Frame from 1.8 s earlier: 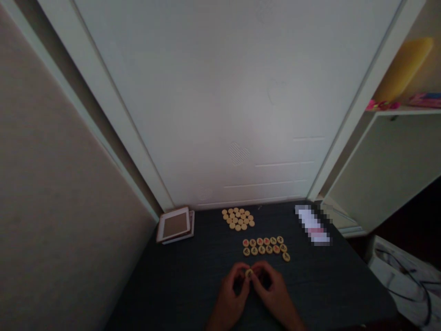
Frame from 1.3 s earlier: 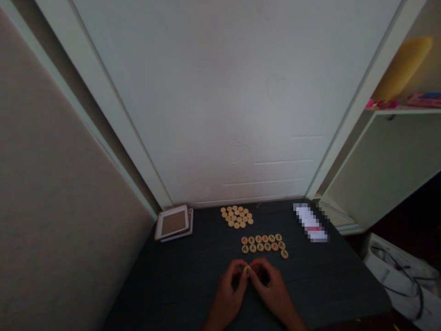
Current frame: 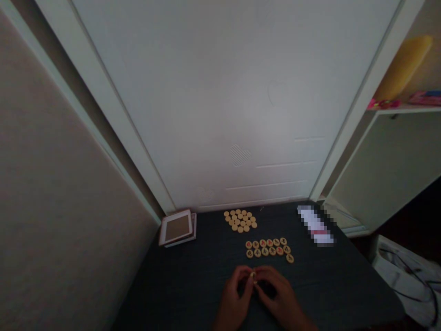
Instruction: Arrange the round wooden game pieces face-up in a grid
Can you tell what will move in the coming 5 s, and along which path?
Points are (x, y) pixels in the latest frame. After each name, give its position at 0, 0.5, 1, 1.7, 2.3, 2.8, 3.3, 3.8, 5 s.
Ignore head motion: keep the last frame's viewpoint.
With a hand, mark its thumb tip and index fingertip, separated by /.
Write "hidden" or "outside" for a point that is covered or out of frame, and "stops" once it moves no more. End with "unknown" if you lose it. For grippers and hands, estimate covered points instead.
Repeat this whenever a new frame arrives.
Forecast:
round wooden game piece with dark character: (252, 274) (254, 276) (281, 274) (282, 263) stops
left hand: (254, 278)/(256, 275) (256, 278)/(255, 279) (254, 277)/(255, 271) (256, 280)/(258, 278) (255, 280)/(258, 281) (256, 280)/(258, 281) (256, 280)/(258, 280) (245, 258)/(249, 253) (223, 219)/(225, 215)
right hand: (257, 287)/(252, 282) (258, 291)/(252, 282) (281, 278)/(276, 271) (286, 272)/(280, 264) (289, 273)/(283, 263) (290, 274)/(282, 263) (292, 273)/(284, 262) (282, 282)/(273, 273) (271, 274)/(265, 271)

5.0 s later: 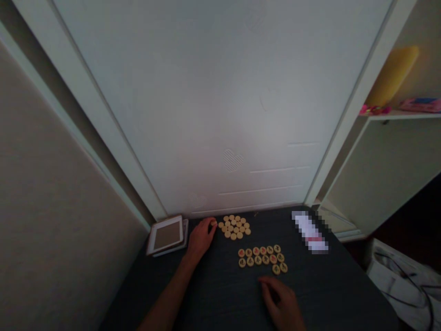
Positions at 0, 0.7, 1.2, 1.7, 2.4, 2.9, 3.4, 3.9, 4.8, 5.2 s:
round wooden game piece with dark character: (214, 223) (242, 287) (243, 283) (242, 284) (241, 284) (243, 286) (242, 284) (244, 284) (248, 293) (246, 291)
left hand: (215, 226)/(217, 222) (247, 288)/(248, 283) (243, 283)/(246, 282) (244, 286)/(245, 283) (245, 288)/(245, 283) (244, 287)/(245, 283) (245, 288)/(245, 283) (245, 289)/(247, 282) (250, 294)/(251, 286) (250, 296)/(251, 286)
right hand: (263, 286)/(257, 282) (250, 297)/(242, 289) (249, 290)/(244, 286) (248, 294)/(243, 286) (246, 294)/(242, 284) (247, 295)/(243, 284) (247, 292)/(243, 285) (248, 289)/(245, 283) (249, 289)/(248, 286) (249, 288)/(250, 288)

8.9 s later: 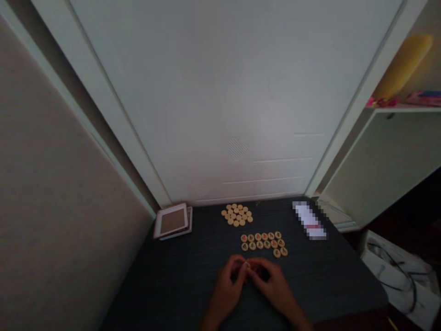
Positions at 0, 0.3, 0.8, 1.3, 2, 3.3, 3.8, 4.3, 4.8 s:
round wooden game piece with dark character: (247, 265) (248, 265) (248, 266) (248, 266) (248, 267) (247, 266) (248, 266) (268, 258) (268, 255)
right hand: (248, 273)/(246, 266) (250, 270)/(247, 262) (251, 268)/(248, 265) (251, 268)/(248, 265) (251, 268)/(248, 264) (250, 270)/(247, 267) (250, 272)/(247, 263) (272, 267)/(267, 260) (273, 262)/(267, 256)

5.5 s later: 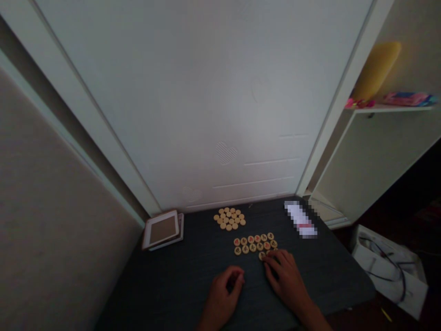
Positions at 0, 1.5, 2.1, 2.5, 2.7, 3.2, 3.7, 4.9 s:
round wooden game piece with red character: (243, 222) (241, 220) (237, 263) (236, 275) (235, 274) (234, 275) (235, 275) (236, 270)
left hand: (244, 275)/(245, 277) (224, 231)/(226, 229) (236, 258)/(238, 257) (240, 274)/(241, 276) (237, 275)/(238, 269) (234, 275)/(237, 272) (234, 272)/(236, 274) (237, 270)/(237, 266)
right hand: (269, 267)/(262, 259) (242, 222)/(241, 221) (241, 264)/(238, 261) (242, 276)/(238, 273) (239, 279)/(236, 274) (237, 280)/(235, 272) (238, 279)/(236, 275) (237, 273)/(237, 274)

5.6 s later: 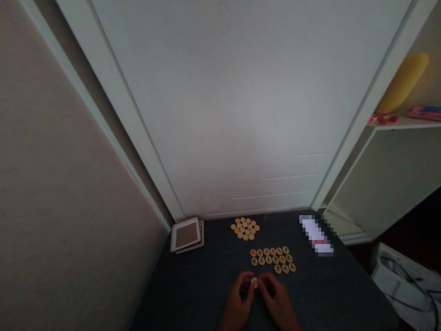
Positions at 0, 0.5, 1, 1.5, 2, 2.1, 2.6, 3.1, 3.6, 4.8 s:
round wooden game piece with red character: (254, 282) (255, 284) (254, 285) (254, 288) (254, 286) (255, 287) (258, 285) (269, 280) (256, 289) (271, 270)
left hand: (255, 284)/(255, 278) (256, 281)/(256, 282) (255, 285)/(257, 280) (255, 284)/(256, 286) (256, 285)/(257, 283) (256, 285)/(257, 282) (255, 286)/(257, 283) (256, 286)/(256, 287) stops
right hand: (257, 284)/(255, 287) (254, 291)/(254, 284) (256, 289)/(254, 286) (255, 294)/(253, 288) (257, 291)/(254, 285) (257, 292)/(254, 285) (261, 291)/(256, 282) (270, 290)/(266, 282) (261, 300)/(256, 290) (275, 287)/(269, 272)

